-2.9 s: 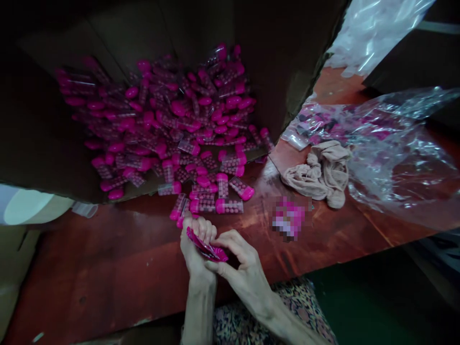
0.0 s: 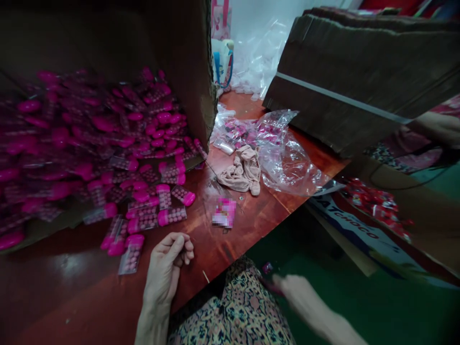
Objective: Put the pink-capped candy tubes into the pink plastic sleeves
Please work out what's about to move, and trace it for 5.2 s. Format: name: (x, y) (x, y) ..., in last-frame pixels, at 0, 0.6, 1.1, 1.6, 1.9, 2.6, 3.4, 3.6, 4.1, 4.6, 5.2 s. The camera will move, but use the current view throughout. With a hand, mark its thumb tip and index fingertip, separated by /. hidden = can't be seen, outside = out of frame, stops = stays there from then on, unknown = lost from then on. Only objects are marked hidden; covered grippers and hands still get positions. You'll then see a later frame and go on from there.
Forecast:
stack of pink plastic sleeves: (267, 270) (276, 265) (201, 279) (170, 268) (161, 265) (169, 254) (153, 274) stops
pink plastic sleeve: hidden hidden hidden hidden hidden hidden (160, 249) (158, 252) (157, 274) (181, 220) (163, 251)
left hand: (185, 237)/(187, 240) (185, 237)/(187, 240) (204, 267)/(208, 256) (172, 262)/(174, 263) (167, 260)/(163, 283) (173, 262)/(170, 282) (160, 248)/(162, 250) (152, 250)/(151, 255) (148, 253)/(148, 256) (163, 251)/(160, 242) (160, 248)/(162, 249)
right hand: (289, 280)/(286, 271) (275, 255)/(281, 269) (227, 268)/(217, 266) unknown

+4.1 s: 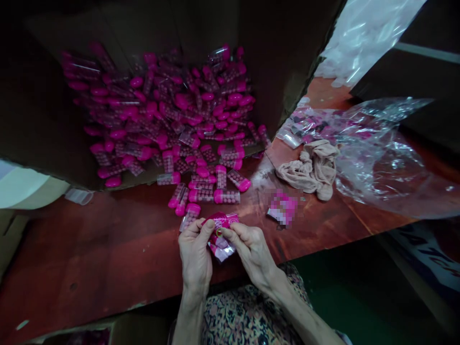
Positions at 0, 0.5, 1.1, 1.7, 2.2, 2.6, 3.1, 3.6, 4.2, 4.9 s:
pink plastic sleeve: (220, 241) (243, 201) (227, 223) (223, 227) (210, 235) (196, 235) (191, 234) (191, 230) (195, 232) (198, 231)
pink-capped candy tube: (226, 196) (226, 196) (226, 196) (226, 196) (226, 196) (221, 196) (242, 199) (232, 229) (222, 243) (247, 223)
left hand: (214, 220)/(211, 223) (219, 223)/(216, 215) (226, 220)/(226, 221) (215, 220)/(213, 225) (199, 220)/(199, 227) (181, 218)/(186, 226) (176, 218)/(181, 225) (175, 216)/(182, 220) (180, 218)/(184, 229) (184, 217)/(188, 227)
right hand: (224, 228)/(236, 248) (250, 210)/(250, 224) (229, 230)/(226, 235) (225, 229)/(236, 251) (213, 226)/(220, 242) (219, 202)/(220, 194) (235, 200)/(246, 192) (226, 233)/(229, 213) (218, 251)/(217, 231) (239, 223)/(242, 214)

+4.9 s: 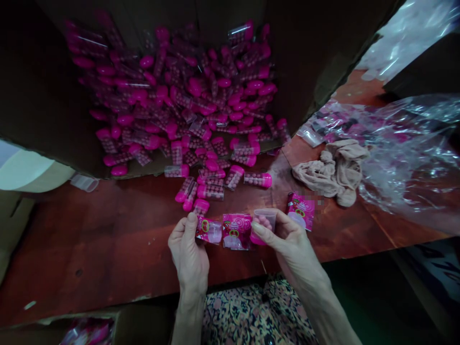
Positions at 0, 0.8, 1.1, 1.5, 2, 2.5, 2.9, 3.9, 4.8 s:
pink plastic sleeve: (208, 230) (217, 230) (220, 227) (218, 224) (216, 227) (212, 218) (216, 212) (229, 213) (218, 215)
pink-capped candy tube: (263, 226) (248, 229) (244, 224) (239, 224) (239, 230) (244, 226) (240, 227) (250, 228) (244, 224)
left hand: (194, 214)/(197, 224) (204, 214)/(207, 223) (203, 215)/(205, 225) (198, 215)/(200, 228) (198, 214)/(199, 227) (224, 216)/(223, 216) (223, 214)/(228, 209) (242, 222)/(252, 219) (230, 216)/(242, 209)
right hand: (255, 226)/(257, 216) (242, 220)/(254, 228) (246, 218)/(245, 220) (240, 221)/(240, 224) (233, 227)/(240, 231) (242, 222)/(245, 226) (236, 229)/(236, 229) (249, 231)/(249, 236) (240, 228)/(240, 235)

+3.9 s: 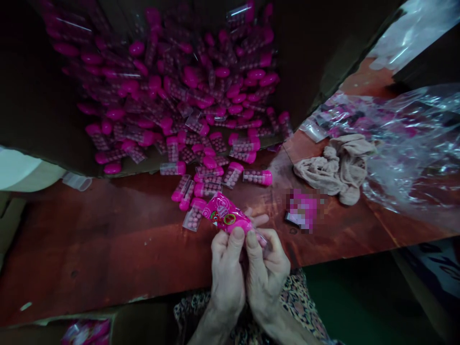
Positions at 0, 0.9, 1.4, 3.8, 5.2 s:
pink plastic sleeve: (226, 215) (214, 217) (215, 213) (211, 214) (220, 217)
pink-capped candy tube: (248, 231) (241, 228) (235, 229) (225, 229) (228, 224)
left hand: (239, 224)/(250, 220) (227, 219)/(240, 210) (222, 216)/(237, 209) unknown
right hand: (247, 233)/(247, 238) (238, 230)/(238, 237) (240, 238)/(231, 225) (230, 234)/(219, 253) (225, 232)/(230, 265)

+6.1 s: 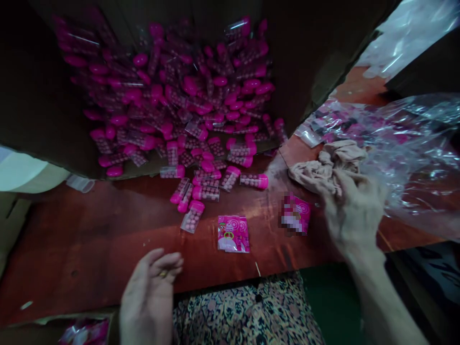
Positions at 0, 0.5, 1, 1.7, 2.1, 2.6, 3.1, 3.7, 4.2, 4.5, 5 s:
pink plastic sleeve: (234, 234) (230, 228) (230, 229) (223, 236) (214, 237) (213, 231) (217, 231) (219, 230) (220, 233) (207, 229) (194, 226)
pink-capped candy tube: (254, 180) (254, 180) (254, 180) (254, 180) (254, 180) (254, 180) (254, 180) (254, 180) (254, 180) (247, 179) (258, 194)
left hand: (143, 265)/(152, 257) (202, 238)/(206, 235) (225, 227)/(222, 229) (228, 231)/(226, 231) (208, 222)/(206, 223) (205, 224)/(203, 226) (205, 226)/(199, 217) (210, 227)/(215, 232) (215, 226)/(215, 227) (196, 221)/(193, 223) (180, 223)/(180, 227)
right hand: (318, 186)/(314, 181) (241, 238)/(235, 239) (241, 241)/(240, 223) (233, 239)/(230, 255) (218, 233)/(215, 233) (221, 226)/(216, 229) (220, 223)/(219, 234) (216, 233)/(216, 239) (221, 225)/(219, 232) (241, 179)/(241, 176) (254, 198)/(261, 180)

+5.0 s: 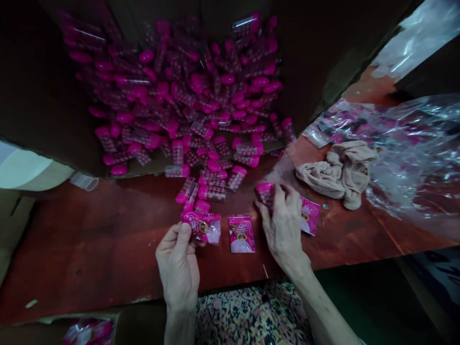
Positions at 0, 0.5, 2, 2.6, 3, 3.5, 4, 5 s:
pink plastic sleeve: (201, 227) (215, 233) (204, 228) (207, 227) (207, 216) (211, 211) (210, 215) (214, 219)
pink-capped candy tube: (266, 195) (263, 200) (236, 234) (238, 237) (237, 230) (238, 229) (233, 232) (232, 235)
left hand: (188, 224)/(188, 228) (199, 227)/(203, 230) (195, 222)/(196, 222) (203, 219)/(201, 218) (212, 219)/(206, 209) (214, 217)/(212, 208) (223, 226)/(226, 218) (224, 228)/(230, 227)
right hand: (262, 199)/(269, 181) (222, 230)/(220, 225) (236, 245)/(236, 230) (237, 244)/(235, 230) (237, 240)/(236, 225) (239, 240)/(237, 225) (234, 246)/(233, 230) (236, 242)/(230, 240)

